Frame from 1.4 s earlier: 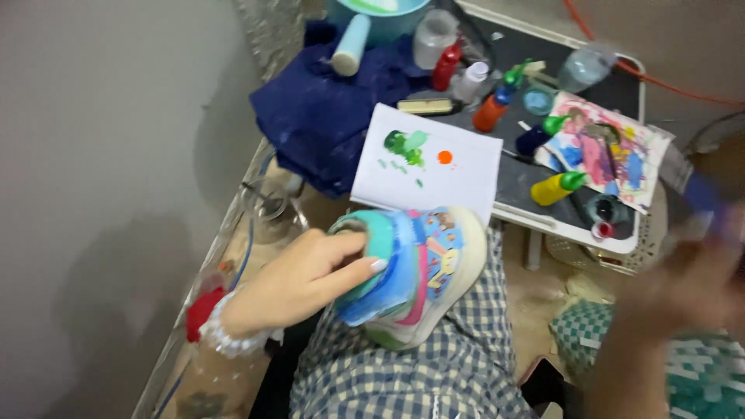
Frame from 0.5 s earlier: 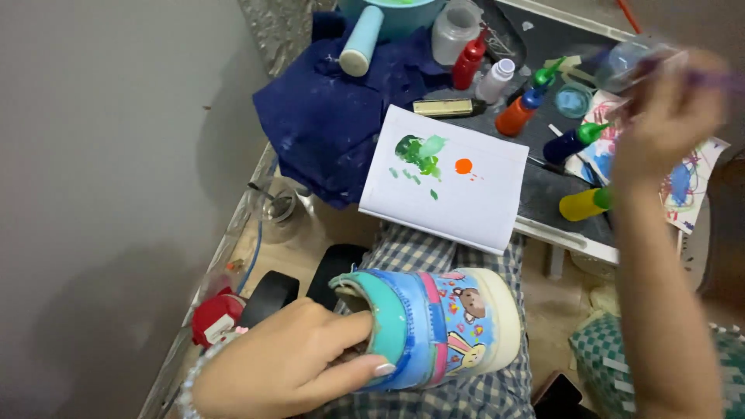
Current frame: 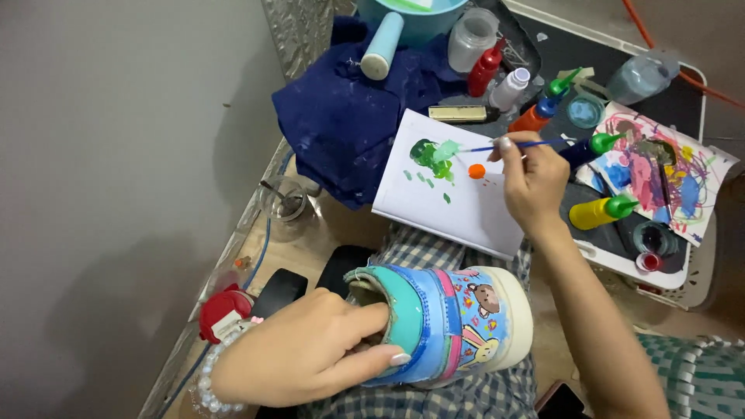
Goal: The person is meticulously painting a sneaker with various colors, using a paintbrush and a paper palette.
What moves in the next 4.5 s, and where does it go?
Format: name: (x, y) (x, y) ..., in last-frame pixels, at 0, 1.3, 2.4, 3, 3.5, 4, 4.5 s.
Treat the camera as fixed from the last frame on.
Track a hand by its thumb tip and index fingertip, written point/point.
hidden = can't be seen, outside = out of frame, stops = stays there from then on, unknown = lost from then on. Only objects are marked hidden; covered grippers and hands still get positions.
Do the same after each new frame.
painted high-top sneaker: (440, 326) (439, 327) (429, 318) (425, 322) stops
thin blue paintbrush: (508, 145) (503, 142) outside outside outside outside outside
left hand: (399, 353)/(365, 348) (400, 346)/(361, 344) (398, 303)/(357, 312) (399, 309)/(356, 314) stops
right hand: (505, 140)/(492, 157) (499, 140)/(491, 170) outside outside/(476, 412) outside/(483, 412) outside/(473, 417) outside/(484, 408)

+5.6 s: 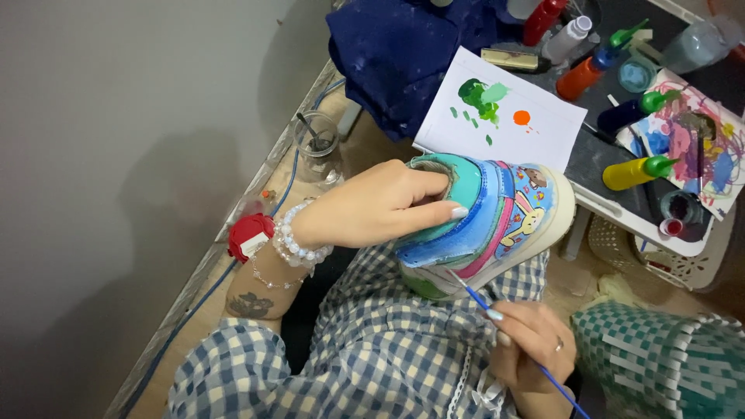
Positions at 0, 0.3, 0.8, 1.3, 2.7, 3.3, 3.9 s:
thin blue paintbrush: (512, 335) (514, 336) (533, 335) (534, 333) (536, 345) outside outside
left hand: (461, 211)/(413, 215) (460, 209)/(413, 214) (460, 210)/(414, 216) (459, 210)/(412, 215) (460, 207)/(416, 215) (451, 207)/(408, 215) (445, 213)/(427, 224)
right hand: (504, 334)/(493, 318) (509, 333)/(497, 317) (532, 345)/(528, 327) (529, 334)/(517, 320) (519, 338)/(511, 321) outside outside

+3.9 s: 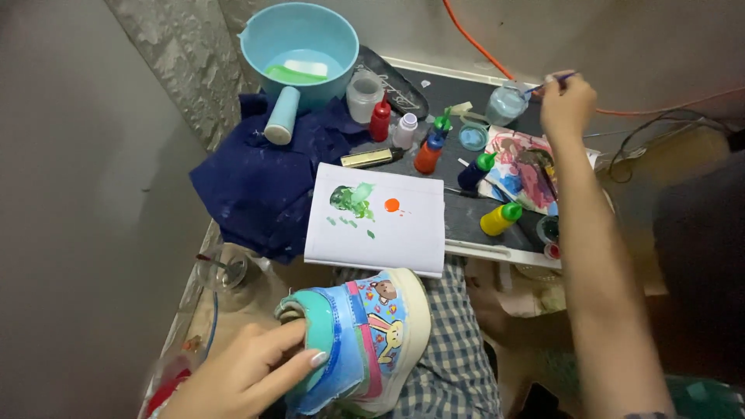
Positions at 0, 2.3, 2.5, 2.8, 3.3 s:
painted high-top sneaker: (359, 340) (369, 392) (372, 393) (372, 381) (380, 379)
thin blue paintbrush: (549, 83) hidden hidden hidden (549, 351)
left hand: (322, 353)/(316, 363) (344, 362)/(314, 397) (348, 369)/(320, 401) (349, 351)/(327, 382) (359, 362)/(325, 381)

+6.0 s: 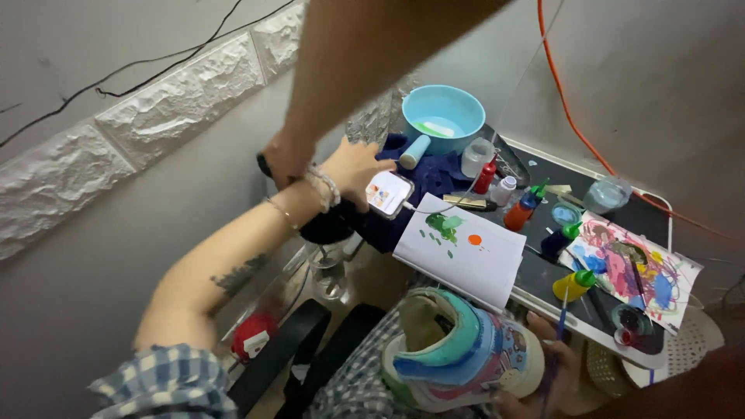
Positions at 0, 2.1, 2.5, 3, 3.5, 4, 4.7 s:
painted high-top sneaker: (468, 353) (464, 349) (458, 324) (455, 301) (457, 307) (454, 299) (457, 298)
thin blue paintbrush: (559, 332) (558, 352) (549, 319) (534, 283) (564, 323) (492, 365) (489, 369)
left hand: (364, 209)/(393, 168) (356, 99)/(308, 41) (402, 294)/(428, 301) (407, 317)/(425, 308) (409, 329)/(421, 319) stops
right hand: (498, 393)/(548, 342) (502, 393)/(552, 344) (488, 358)/(550, 312) (489, 311)/(535, 270) (557, 323)/(563, 291) (486, 364)/(485, 358) (489, 363)/(492, 364)

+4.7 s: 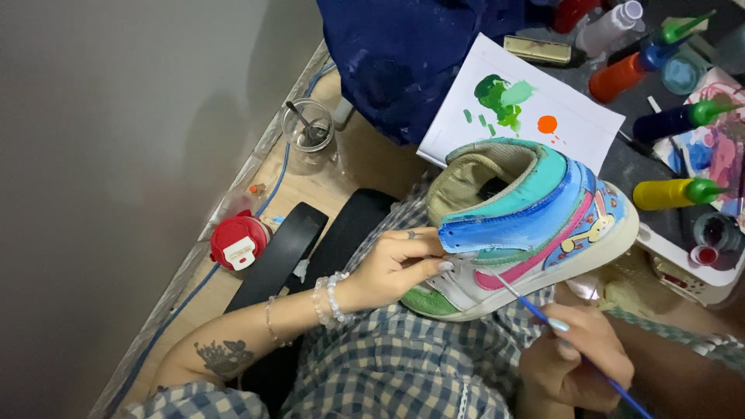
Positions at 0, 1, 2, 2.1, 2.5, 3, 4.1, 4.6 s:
thin blue paintbrush: (567, 341) (543, 337) (580, 340) (559, 343) (577, 347) (642, 356) (622, 351) (597, 353)
right hand: (571, 339)/(568, 330) (534, 334)/(530, 321) (577, 345)/(569, 324) (550, 345)/(542, 324) (562, 338)/(558, 319) (656, 377)/(651, 362) (617, 333)/(599, 314) (599, 352)/(588, 332)

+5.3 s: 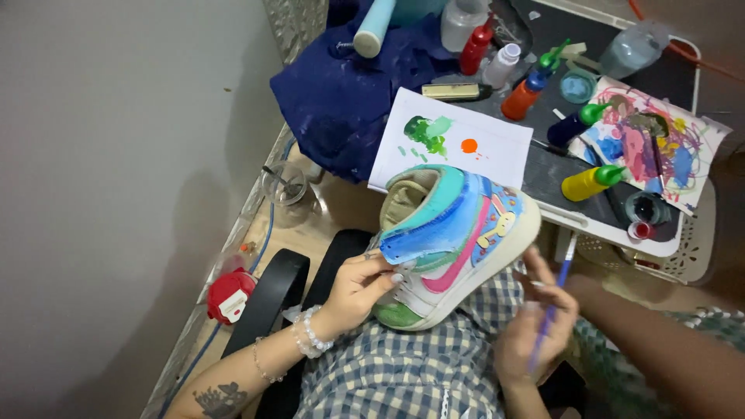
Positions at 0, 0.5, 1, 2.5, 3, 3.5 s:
painted high-top sneaker: (452, 247) (460, 266) (634, 382) (581, 252) (558, 252) (504, 271)
thin blue paintbrush: (553, 303) (524, 328) hidden outside outside outside
left hand: (398, 274)/(409, 264) (412, 285)/(417, 294) (499, 290)/(527, 264) (469, 281)/(473, 237) (438, 291)/(431, 230) (395, 284)/(408, 232)
right hand: (530, 300)/(538, 293) (486, 318)/(514, 280) (393, 228)/(359, 248) (605, 401)/(591, 413) unknown

